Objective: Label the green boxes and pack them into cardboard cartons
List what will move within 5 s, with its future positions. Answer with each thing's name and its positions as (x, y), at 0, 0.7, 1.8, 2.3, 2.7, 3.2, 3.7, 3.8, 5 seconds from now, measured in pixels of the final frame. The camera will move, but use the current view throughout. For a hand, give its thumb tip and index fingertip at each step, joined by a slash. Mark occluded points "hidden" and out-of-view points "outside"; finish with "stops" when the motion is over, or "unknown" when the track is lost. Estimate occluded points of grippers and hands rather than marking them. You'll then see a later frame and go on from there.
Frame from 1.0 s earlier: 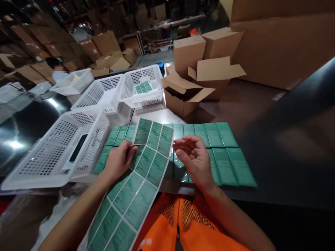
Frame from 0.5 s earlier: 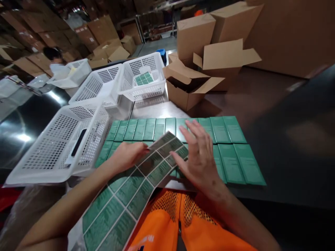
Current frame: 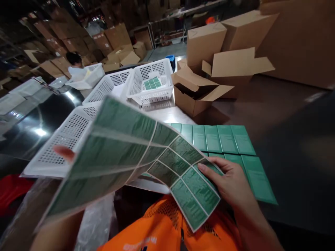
sheet of green labels: (141, 160) (147, 163) (150, 174) (155, 172) (155, 169) (150, 175) (146, 208) (146, 212) (151, 217)
green label sticker: hidden (160, 142) (158, 165) (162, 167) (163, 168) (170, 249) (174, 165) (171, 168) (174, 170)
green label sticker: hidden (146, 140) (152, 158) (155, 161) (156, 161) (151, 166) hidden hidden hidden
green label sticker: hidden (132, 136) (138, 151) (140, 157) (143, 158) hidden hidden hidden hidden
left hand: (90, 131)/(115, 134) (142, 145)/(137, 135) (142, 156)/(139, 147) (142, 155)/(139, 148) (144, 154)/(139, 146) (147, 151)/(148, 144) (163, 169)/(166, 168) (164, 173)/(164, 176) (167, 175)/(159, 184)
right hand: (198, 164)/(198, 166) (173, 176)/(180, 154) (171, 160)/(174, 157) (174, 159)/(184, 143) (175, 163)/(175, 152) (203, 241)/(195, 246) (177, 154)/(180, 154) (171, 156)/(176, 156) (173, 158)/(177, 145)

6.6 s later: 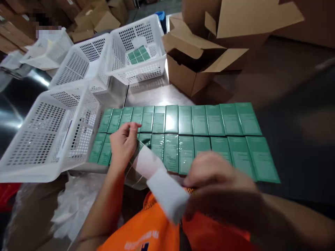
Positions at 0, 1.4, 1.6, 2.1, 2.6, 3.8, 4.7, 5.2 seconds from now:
sheet of green labels: (143, 166) (162, 155) (162, 155) (161, 160) (160, 166) (149, 163) (168, 215) (170, 219)
green label sticker: hidden hidden hidden hidden hidden (159, 211) (184, 159) (183, 160)
left hand: (136, 122)/(140, 128) (169, 127)/(163, 134) (169, 126)/(163, 133) (165, 128)/(161, 134) (140, 128)/(144, 132) (138, 140)/(133, 129) (184, 164)/(176, 176) (182, 166)/(175, 177)

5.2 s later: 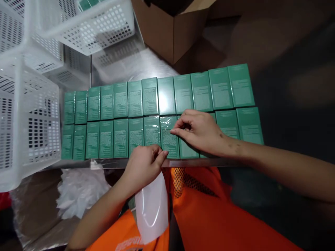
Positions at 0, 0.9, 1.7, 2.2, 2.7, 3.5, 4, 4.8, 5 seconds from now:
sheet of green labels: (151, 207) (124, 152) (129, 159) (136, 158) (112, 174) (148, 159) (148, 158) (149, 152) (149, 155)
green label sticker: (169, 142) (176, 137) stops
green label sticker: hidden hidden (151, 157) (158, 152) (187, 102) (166, 99) (167, 101) (167, 97) (167, 97)
green label sticker: hidden hidden (131, 159) (138, 149) (147, 144) (157, 139) (158, 139) (150, 135) (152, 135)
green label sticker: hidden hidden (109, 161) (115, 148) hidden hidden hidden hidden hidden
left hand: (165, 150)/(157, 163) (47, 88)/(74, 106) (110, 158)/(106, 140) (114, 139)/(109, 134) (126, 104)/(137, 112) (164, 106)/(157, 116) (165, 107)/(157, 116) (122, 90)/(126, 96) (116, 91)/(122, 93)
right hand: (171, 129)/(176, 130) (134, 184)/(152, 158) (155, 151)/(148, 141) (167, 147)/(164, 146) (204, 99)/(204, 99) (166, 86)/(170, 86) (166, 86)/(170, 87) (164, 123)/(167, 109) (165, 130)/(165, 126)

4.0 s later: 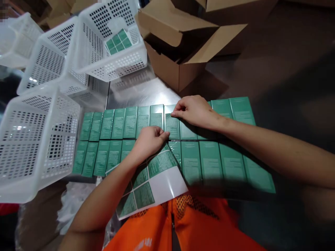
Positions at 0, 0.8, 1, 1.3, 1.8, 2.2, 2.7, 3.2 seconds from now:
sheet of green labels: (151, 183) (152, 180) (152, 185) (153, 194) (154, 194) (166, 198) (171, 193) (173, 185)
green label sticker: (161, 163) (153, 168) (154, 172) (172, 187) hidden (215, 123) (195, 125) (191, 125)
left hand: (169, 132)/(162, 141) (133, 126)/(135, 126) (129, 128)/(133, 125) (135, 128)/(138, 123) (142, 118)/(157, 124) (185, 131)/(180, 120) (188, 133)/(179, 142) (185, 133)/(179, 143)
right hand: (171, 113)/(175, 114) (167, 154)/(171, 139) (168, 161)/(168, 157) (180, 175)/(164, 175) (234, 198)/(233, 206) (215, 112)/(217, 111) (193, 111)/(196, 112) (190, 112)/(192, 114)

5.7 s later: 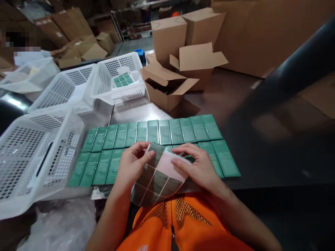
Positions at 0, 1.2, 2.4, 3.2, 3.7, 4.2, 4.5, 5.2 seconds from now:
sheet of green labels: (159, 176) (149, 168) (165, 236) (162, 231) (152, 196) (154, 175) (152, 177) (160, 170)
green label sticker: (155, 153) hidden (180, 163) (181, 164) (180, 161) stops
green label sticker: (171, 187) (161, 179) outside (145, 249) (147, 218) (157, 192) (159, 190) (173, 178)
left hand: (156, 150)/(151, 146) (134, 148)/(130, 149) (177, 173)/(172, 184) (173, 170)/(170, 181) (144, 145)/(141, 151) (134, 132)/(132, 135) (131, 136)/(129, 132) (143, 173)/(145, 164)

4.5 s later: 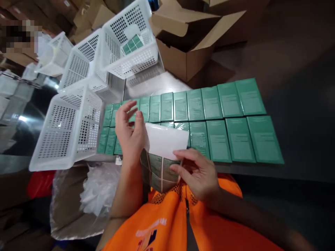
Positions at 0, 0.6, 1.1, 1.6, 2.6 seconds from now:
sheet of green labels: (163, 156) (173, 150) (182, 153) (156, 148) (201, 209)
green label sticker: (171, 169) (188, 161) (203, 151) (210, 212) (222, 145)
left hand: (139, 111)/(139, 107) (153, 152)/(156, 143) (160, 134)/(158, 128) (146, 110)/(142, 121) (218, 154)/(209, 165)
right hand: (172, 166)/(174, 152) (189, 152)/(190, 136) (205, 142)/(206, 137) (262, 250)/(236, 246) (223, 130)/(225, 131)

